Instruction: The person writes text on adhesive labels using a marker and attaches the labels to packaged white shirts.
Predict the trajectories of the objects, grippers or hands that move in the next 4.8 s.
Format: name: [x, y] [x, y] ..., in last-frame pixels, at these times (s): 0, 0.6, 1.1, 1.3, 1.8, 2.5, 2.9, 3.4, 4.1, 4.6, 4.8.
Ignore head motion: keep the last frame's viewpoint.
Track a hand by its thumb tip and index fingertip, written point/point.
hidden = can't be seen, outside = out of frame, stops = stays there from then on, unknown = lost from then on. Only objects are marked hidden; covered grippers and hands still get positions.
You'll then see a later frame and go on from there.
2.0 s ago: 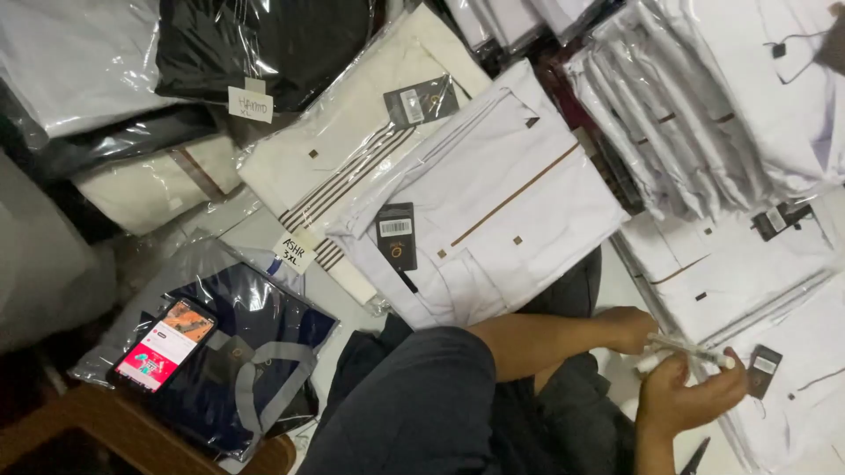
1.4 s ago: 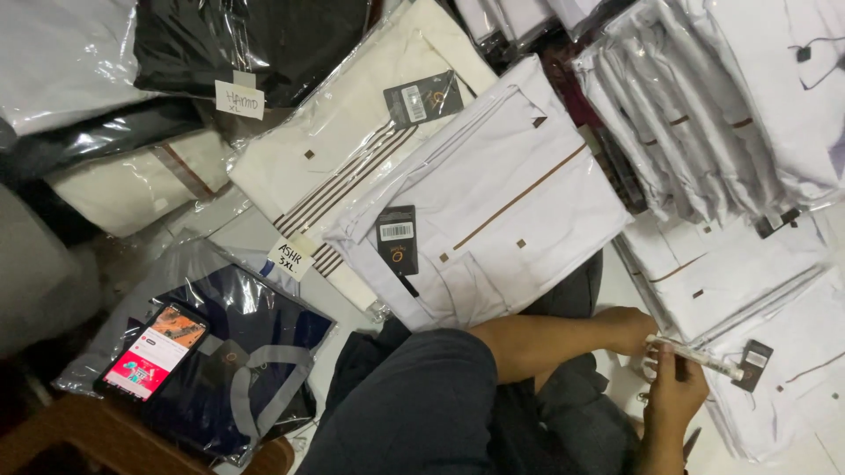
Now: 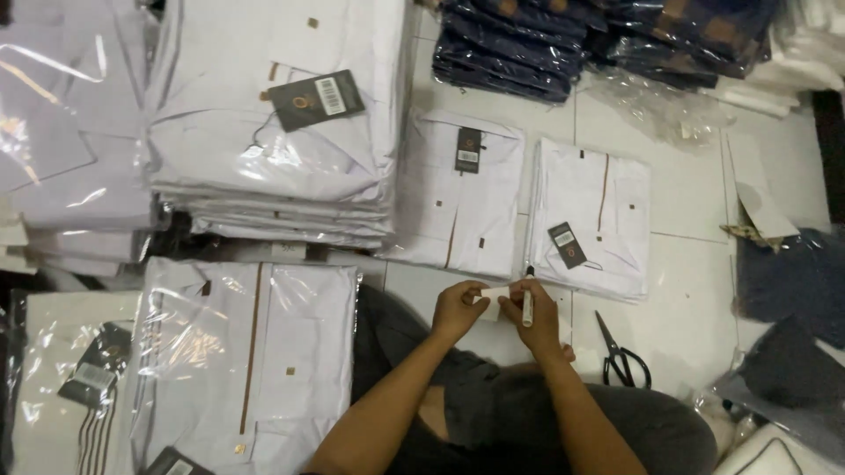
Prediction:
white Snowman marker: [528, 303] [527, 292] [532, 294] [532, 295] [560, 305] [545, 314] [536, 328] [519, 307] [490, 301] [522, 301] [535, 301]
black marker cap: [529, 272] [539, 260] [540, 260] [535, 262] [529, 275] [496, 305] [483, 319] [480, 291] [482, 291] [541, 304] [566, 309]
small white adhesive label: [496, 296] [496, 290] [500, 290] [496, 293] [476, 259] [474, 251] stops
left hand: [486, 302]/[485, 290] [486, 296]/[489, 283] [491, 284]/[486, 284] [482, 288]/[482, 283] [462, 250]/[460, 249] [497, 304]/[487, 309] [482, 313]/[474, 328] [476, 297]/[483, 284] [483, 292]/[487, 286] [498, 309]/[510, 305] [501, 317]/[507, 304]
right hand: [496, 300]/[510, 292] [508, 292]/[515, 283] [507, 289]/[518, 283] [505, 292]/[516, 286] [561, 291]/[545, 284] [533, 300]/[518, 305] [518, 315]/[509, 324] [496, 314]/[507, 299] [494, 294]/[487, 324] [490, 299]/[497, 324] [495, 297]/[503, 319]

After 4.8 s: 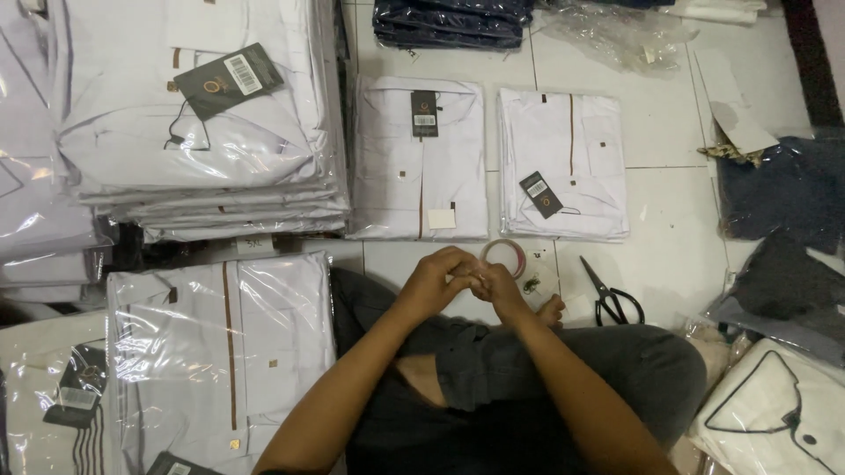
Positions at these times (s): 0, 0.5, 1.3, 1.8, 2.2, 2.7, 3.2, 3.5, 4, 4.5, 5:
white Snowman marker: [508, 260] [540, 253] [500, 212] [487, 215] [485, 216] [488, 217] [493, 226] [511, 231] [543, 282] [539, 302] [546, 305]
black marker cap: [537, 260] [599, 261] [542, 214] [530, 209] [529, 212] [532, 215] [515, 256] [534, 262] [575, 317] [550, 336] [558, 339]
small white adhesive label: [441, 219] [445, 219] [442, 218] [434, 219] [435, 222] [438, 224] [446, 228] [468, 238] [489, 286] [502, 299] [502, 302]
left hand: [473, 280]/[477, 266] [436, 232]/[432, 209] [442, 232]/[435, 210] [434, 231]/[429, 214] [432, 232]/[430, 216] [432, 233]/[430, 215] [439, 230]/[437, 228] [455, 238]/[457, 231] [466, 274]/[472, 278] [460, 291]/[461, 284] [442, 313]/[422, 284]
right hand: [469, 264]/[480, 283] [569, 231]/[515, 242] [465, 209]/[462, 207] [452, 220]/[453, 214] [452, 222]/[453, 217] [456, 223]/[456, 218] [450, 217]/[466, 201] [470, 220]/[482, 208] [498, 273]/[508, 259] [511, 288]/[519, 273] [512, 289]/[525, 276]

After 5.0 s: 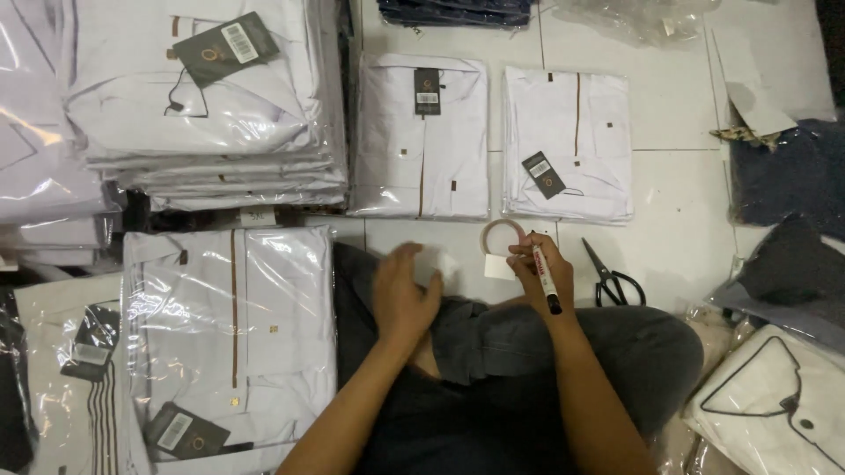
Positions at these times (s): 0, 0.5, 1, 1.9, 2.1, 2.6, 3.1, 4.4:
white Snowman marker: [543, 270] [605, 277] [752, 400] [701, 442] [687, 427] [727, 453] [676, 432] [668, 428]
black marker cap: [553, 303] [636, 367] outside outside outside outside outside outside
small white adhesive label: [499, 267] [536, 252] [647, 342] [637, 373] [638, 369] [642, 366] [629, 364] [624, 359]
packaged white shirts with brown stripe: [230, 346] [302, 324] [579, 386] [646, 346] [656, 367] [660, 360] [653, 357] [652, 351]
left hand: [440, 276]/[421, 247] [410, 301]/[388, 257] outside [591, 332]/[576, 270] [605, 351]/[588, 272] [621, 374]/[641, 354] [611, 370]/[624, 352] [608, 366]/[622, 347]
right hand: [510, 255]/[523, 243] [554, 244]/[578, 231] [669, 343]/[708, 328] [656, 377]/[693, 386] [651, 365]/[669, 373] [715, 413]/[674, 388] [624, 383]/[642, 373] [616, 376]/[637, 385]

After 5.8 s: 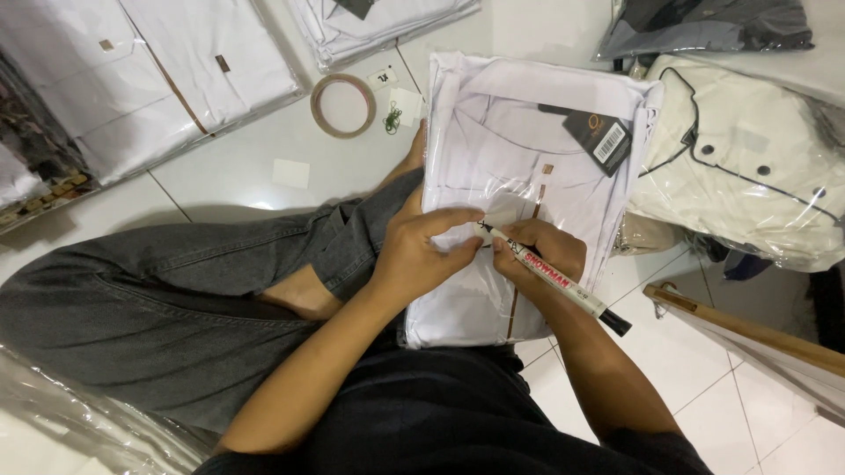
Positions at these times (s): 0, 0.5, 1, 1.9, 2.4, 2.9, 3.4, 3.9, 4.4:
white Snowman marker: [551, 276] [553, 274] [573, 281] [570, 289] [564, 276] [569, 272] [561, 269] stops
black marker cap: [615, 322] [616, 322] [635, 330] [632, 347] [627, 327] [638, 314] [626, 312] [634, 316] [624, 318]
right hand: [494, 241]/[517, 242] [496, 241]/[518, 243] [512, 246]/[532, 249] [513, 246]/[541, 246] [509, 246]/[530, 231] [512, 234]/[531, 238] [498, 235]/[516, 238] [505, 242]/[529, 248] [503, 242]/[521, 247]

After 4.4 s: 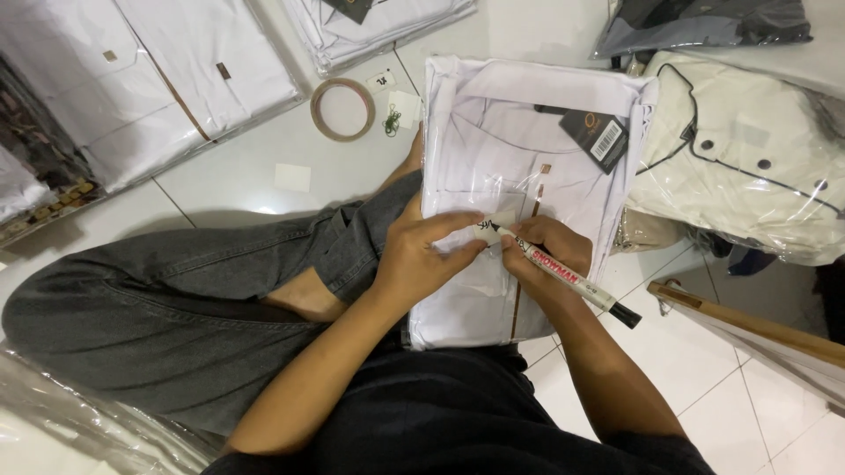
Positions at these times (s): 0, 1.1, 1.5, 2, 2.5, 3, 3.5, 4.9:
right hand: [504, 242]/[522, 246] [499, 242]/[524, 240] [504, 243]/[525, 251] [500, 228]/[523, 242] [506, 242]/[526, 249] [505, 249]/[526, 245] [512, 259]/[526, 245] [506, 230]/[525, 245]

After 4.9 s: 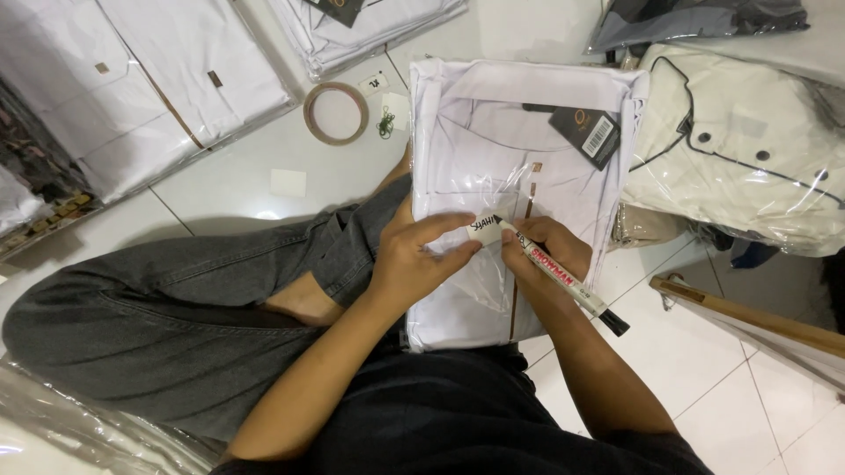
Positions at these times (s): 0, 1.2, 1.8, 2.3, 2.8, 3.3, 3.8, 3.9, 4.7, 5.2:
white Snowman marker: [556, 272] [564, 275] [568, 287] [573, 300] [566, 293] [557, 290] stops
black marker cap: [614, 323] [622, 325] [633, 334] [640, 350] [633, 338] [619, 336] stops
right hand: [501, 230]/[521, 244] [508, 230]/[528, 243] [517, 250]/[531, 252] [518, 259]/[533, 265] [511, 259]/[525, 260] [498, 252]/[518, 258] [490, 242]/[510, 253] [489, 242]/[510, 254] [488, 236]/[511, 241] [487, 244]/[513, 236]

